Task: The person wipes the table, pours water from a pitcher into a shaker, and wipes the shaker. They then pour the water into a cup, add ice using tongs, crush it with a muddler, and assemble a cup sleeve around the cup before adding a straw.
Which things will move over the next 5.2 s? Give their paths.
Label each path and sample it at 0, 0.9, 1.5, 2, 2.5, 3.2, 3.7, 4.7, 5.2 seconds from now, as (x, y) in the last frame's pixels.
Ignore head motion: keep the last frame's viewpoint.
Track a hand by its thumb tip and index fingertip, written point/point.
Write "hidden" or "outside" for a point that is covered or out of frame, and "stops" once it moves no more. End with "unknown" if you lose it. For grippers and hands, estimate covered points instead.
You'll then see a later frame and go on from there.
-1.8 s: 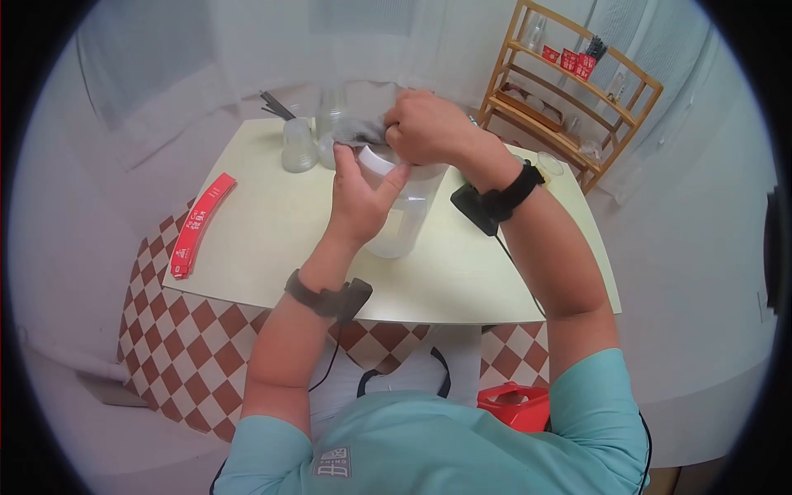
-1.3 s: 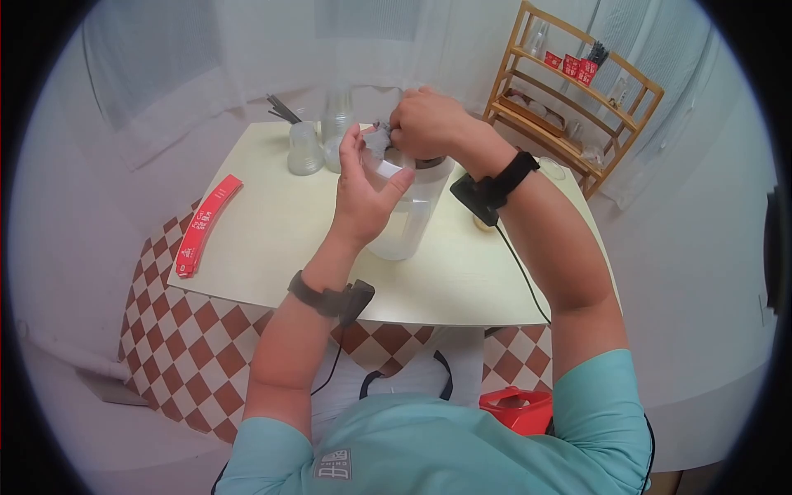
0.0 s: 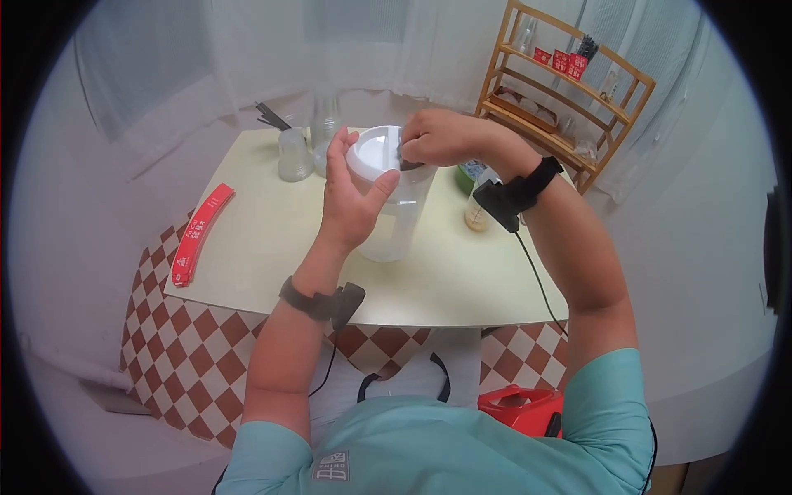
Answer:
clear pitcher with white lid: (389, 198) (396, 192) (383, 190) (378, 189) (379, 193) (381, 187) (375, 182) (402, 189) (403, 184)
gray cloth: (407, 158) (421, 133) (403, 129) (425, 157) (409, 134) (425, 184) (418, 182) (416, 224) (426, 206)
left hand: (395, 175)/(345, 131) (372, 151)/(366, 134) (353, 138)/(358, 127) (367, 125)/(374, 120) (380, 122)/(387, 112) (367, 121)/(368, 117) (355, 118)/(350, 118) (378, 149)/(380, 144) (390, 160)/(384, 137)
right hand: (416, 152)/(417, 153) (424, 132)/(399, 133) (425, 115)/(417, 117) (431, 137)/(414, 149) (409, 130)/(391, 131) (427, 198)/(438, 164) (422, 187)/(439, 158) (422, 203)/(417, 196) (424, 217)/(428, 189)

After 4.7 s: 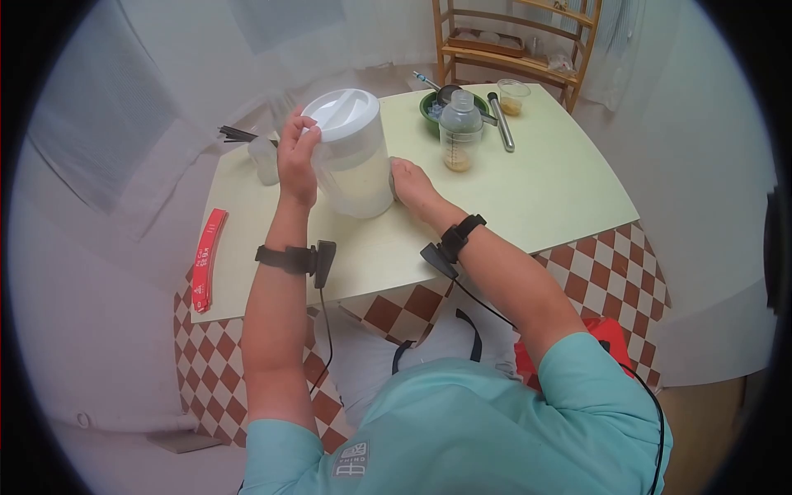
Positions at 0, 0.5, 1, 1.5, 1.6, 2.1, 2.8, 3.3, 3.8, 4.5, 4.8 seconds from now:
clear pitcher with white lid: (353, 155) (352, 150) (350, 148) (348, 146) (349, 147) (348, 144) (344, 142) (340, 142) (334, 146) (339, 145) (341, 148)
gray cloth: (394, 183) (395, 163) (380, 132) (411, 116) (390, 119) (364, 190) (373, 199) (333, 160) (330, 154) (376, 197) (400, 185)
left hand: (315, 127)/(317, 122) (330, 132)/(320, 115) (323, 138)/(317, 119) (348, 127)/(325, 110) (342, 125)/(326, 110) (329, 128)/(327, 110) (324, 127)/(318, 105) (300, 116)/(305, 108) (307, 118)/(307, 115) (333, 127)/(312, 118) (329, 134)/(305, 118)
right hand: (392, 161)/(387, 157) (394, 174)/(392, 146) (377, 139)/(384, 116) (395, 123)/(405, 109) (387, 126)/(392, 104) (373, 191)/(365, 176) (382, 196)/(381, 185) (344, 152)/(341, 141) (342, 148)/(338, 135) (384, 187)/(382, 187) (404, 152)/(397, 164)

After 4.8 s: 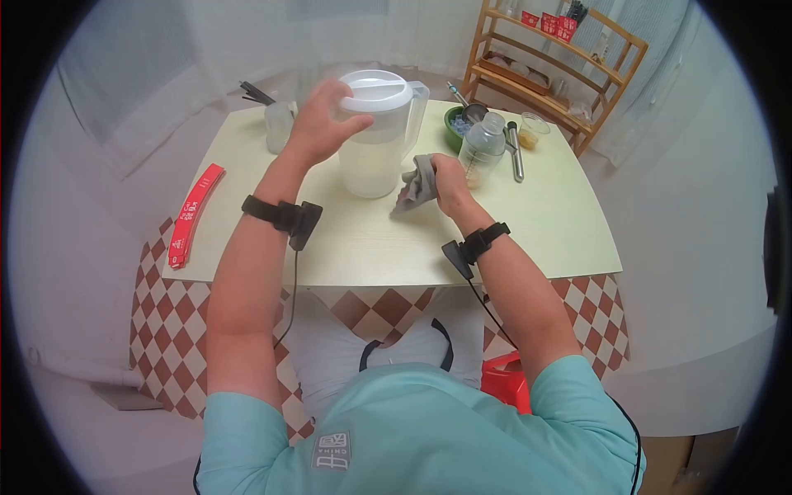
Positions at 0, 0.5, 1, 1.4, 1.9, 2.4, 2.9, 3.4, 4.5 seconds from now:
clear pitcher with white lid: (372, 135) (380, 149) (438, 198) (550, 222) (594, 190) (586, 156) (581, 145) (580, 139) (576, 138)
gray cloth: (416, 187) (424, 201) (486, 260) (560, 285) (595, 244) (588, 202) (586, 189) (581, 181) (571, 220)
left hand: (366, 118)/(345, 96) (354, 135)/(353, 90) (424, 199)/(390, 123) (524, 220)/(502, 162) (403, 166)/(390, 182) (357, 143)/(343, 162) stops
right hand: (428, 156)/(417, 166) (412, 164)/(418, 160) (465, 232)/(473, 224) (554, 256)/(557, 255) (598, 211)/(599, 218) (592, 176)/(593, 183) (589, 163)/(590, 171) (587, 157)/(588, 164) (564, 222)/(570, 212)

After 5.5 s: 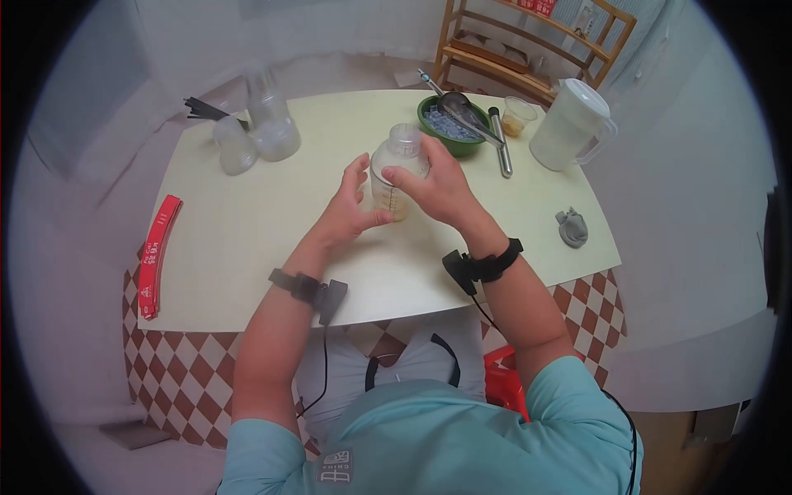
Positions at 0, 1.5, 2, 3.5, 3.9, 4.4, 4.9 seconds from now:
clear graduated shaker cup: (394, 193) (375, 208) (369, 215) (372, 209) (369, 188) stops
clear domed shaker lid: (403, 148) (395, 160) (398, 163) (393, 153) (417, 128) (410, 146) (409, 152)
left hand: (395, 218)/(363, 156) (396, 225)/(380, 167) (382, 226)/(380, 171) (372, 217)/(377, 168) (374, 214)/(359, 155) stops
right hand: (389, 172)/(404, 138) (377, 187)/(390, 147) (387, 189)/(388, 145) (386, 160)/(391, 129) (406, 123)/(420, 107) (389, 160)/(417, 136) (577, 134)/(576, 132)

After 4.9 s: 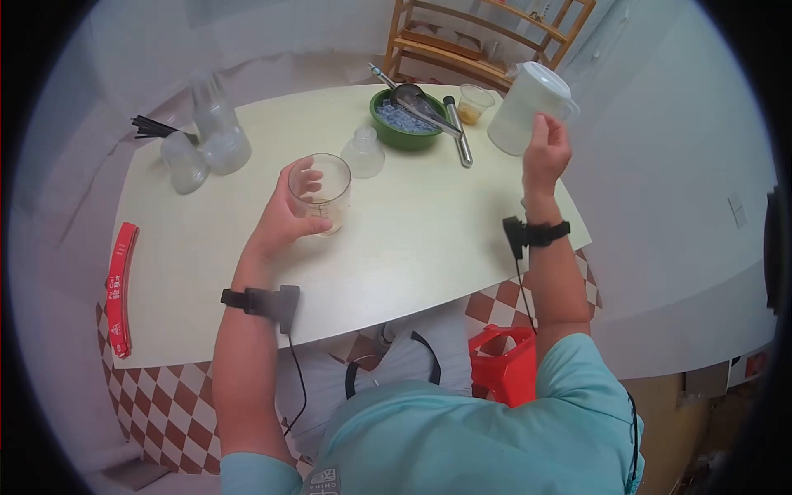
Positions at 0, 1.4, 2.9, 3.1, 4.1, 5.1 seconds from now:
clear pitcher with white lid: (528, 109) (503, 177) (402, 188) (398, 189) (390, 194) (380, 202)
clear graduated shaker cup: (321, 196) (347, 209) (302, 221) (298, 222) (290, 226) (281, 228)
left hand: (331, 227)/(312, 160) (358, 238)/(340, 170) (302, 247)/(312, 178) (297, 242)/(307, 178) (287, 244)/(302, 175) (291, 247)/(296, 173)
right hand: (540, 117)/(538, 115) (581, 155)/(553, 152) (411, 114)/(411, 112) (403, 116)/(404, 115) (389, 124)/(395, 120) (368, 140)/(379, 129)

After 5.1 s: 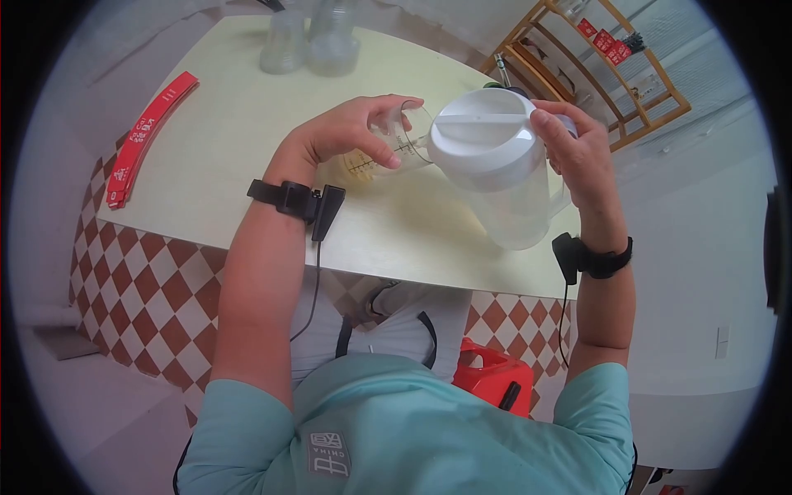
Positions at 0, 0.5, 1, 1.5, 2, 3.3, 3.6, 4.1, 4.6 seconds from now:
clear pitcher with white lid: (495, 168) (494, 169) (495, 168) (498, 169) (512, 171) (556, 177) (556, 179) (584, 222) (598, 201)
clear graduated shaker cup: (385, 144) (385, 145) (385, 145) (388, 145) (409, 148) (421, 134) stops
left hand: (394, 165)/(420, 104) (391, 167)/(422, 104) (393, 166)/(421, 103) (393, 167)/(422, 106) (408, 176)/(432, 112) (418, 157)/(425, 95) (419, 156)/(425, 95) unknown
right hand: (533, 113)/(529, 111) (533, 113)/(530, 110) (533, 113)/(531, 110) (539, 115)/(536, 112) (566, 122)/(555, 118) (622, 186)/(605, 176) (614, 206)/(599, 192) (624, 250)/(606, 250) (627, 213)/(613, 216)

